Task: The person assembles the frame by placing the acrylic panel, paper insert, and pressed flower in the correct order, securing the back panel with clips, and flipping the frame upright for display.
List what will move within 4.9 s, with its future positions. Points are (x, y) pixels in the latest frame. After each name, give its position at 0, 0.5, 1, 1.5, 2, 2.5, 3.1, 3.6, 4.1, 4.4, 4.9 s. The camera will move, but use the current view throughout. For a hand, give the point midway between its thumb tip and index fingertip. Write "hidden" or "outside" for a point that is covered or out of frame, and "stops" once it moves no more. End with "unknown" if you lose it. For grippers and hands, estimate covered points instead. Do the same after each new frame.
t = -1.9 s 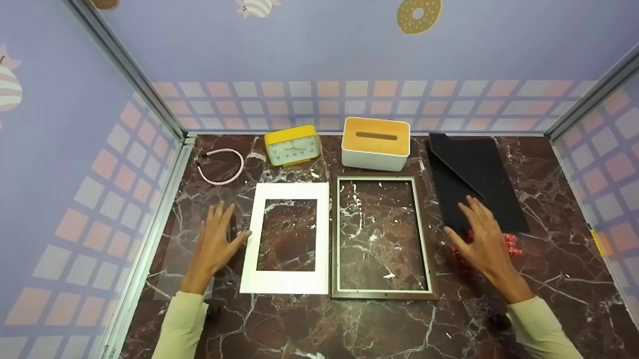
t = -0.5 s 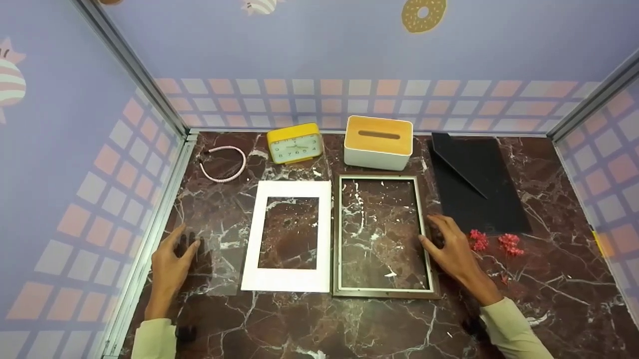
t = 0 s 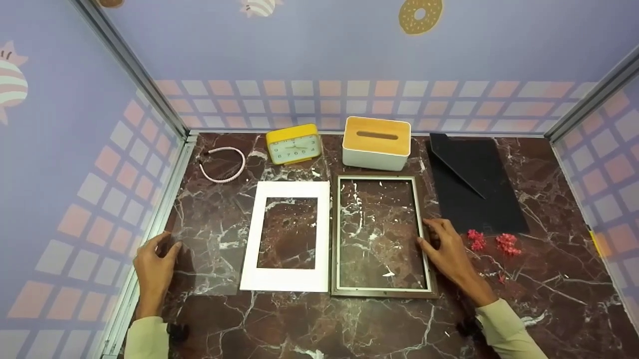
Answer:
clear acrylic panel: (206, 238) (206, 238) (206, 238) (206, 238) (204, 238) (203, 237) (198, 237) (195, 237) (192, 229) (203, 224) (233, 216)
left hand: (172, 233) (175, 242) (178, 251) (180, 242) (188, 247) (174, 240) (152, 245) (150, 242) (144, 232) (156, 227) (185, 218)

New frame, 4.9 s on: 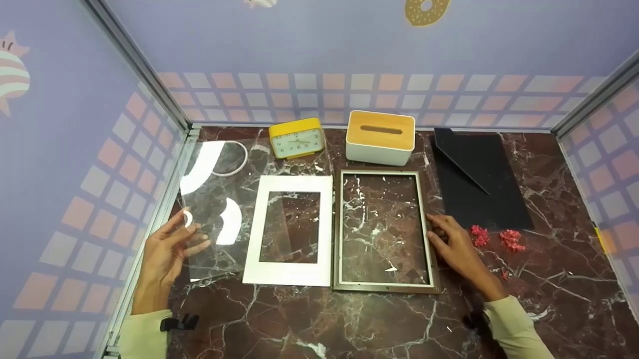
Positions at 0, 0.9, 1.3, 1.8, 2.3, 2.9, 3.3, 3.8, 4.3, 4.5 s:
clear acrylic panel: (236, 209) (268, 202) (283, 204) (298, 205) (314, 208) (327, 210) (338, 211) (348, 213) (364, 216) (369, 216)
left hand: (188, 212) (225, 209) (239, 208) (253, 207) (268, 209) (283, 209) (292, 210) (305, 210) (320, 213) (325, 213)
right hand: (424, 220) (424, 220) (424, 220) (424, 220) (424, 220) (424, 219) (420, 219) (410, 222) stops

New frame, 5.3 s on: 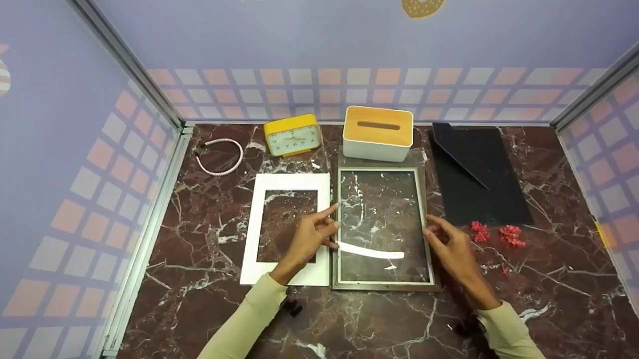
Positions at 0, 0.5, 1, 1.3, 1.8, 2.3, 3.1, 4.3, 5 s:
left hand: (336, 210) (336, 214) (336, 219) (337, 220) (337, 221) (336, 219) (336, 218) (281, 208) (251, 207)

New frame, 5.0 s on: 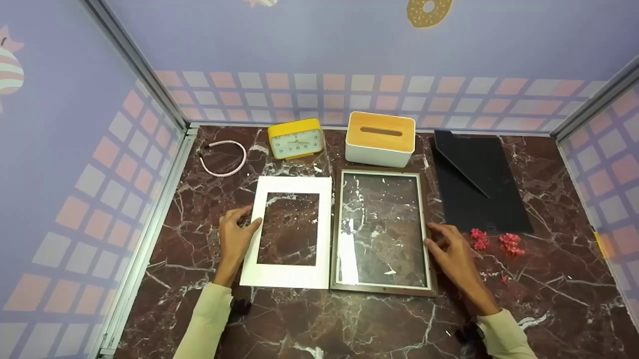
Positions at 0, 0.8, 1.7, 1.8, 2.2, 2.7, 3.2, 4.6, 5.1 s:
white paper mat insert: (289, 230) (288, 231) (287, 230) (286, 229) (286, 228) (284, 226) (283, 212) (357, 217) (369, 218)
left hand: (253, 209) (255, 212) (251, 211) (251, 210) (248, 211) (244, 206) (240, 196) (313, 199) (324, 201)

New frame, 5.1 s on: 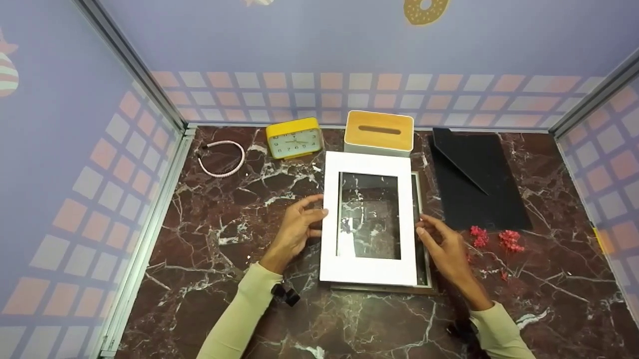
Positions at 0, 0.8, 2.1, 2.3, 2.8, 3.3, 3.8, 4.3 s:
white paper mat insert: (368, 216) (380, 221) (383, 226) stops
left hand: (323, 200) (335, 203) (339, 207) (339, 206) (339, 205) (339, 207) (331, 202) (333, 194)
right hand: (415, 219) (420, 220) (421, 219) (421, 218) (421, 217) (421, 218) (437, 222) (473, 221)

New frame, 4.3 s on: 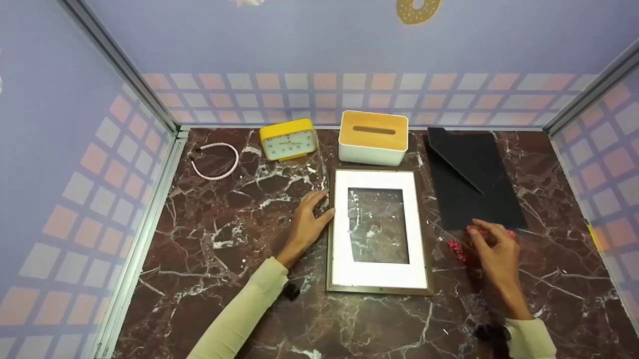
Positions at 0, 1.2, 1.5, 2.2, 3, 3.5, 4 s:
red pressed flower sprig: hidden (476, 238) (476, 237) (471, 220) (428, 199) (396, 195) (369, 193)
right hand: (468, 221) (482, 248) (483, 249) (472, 233) (423, 213) (392, 209) (367, 208)

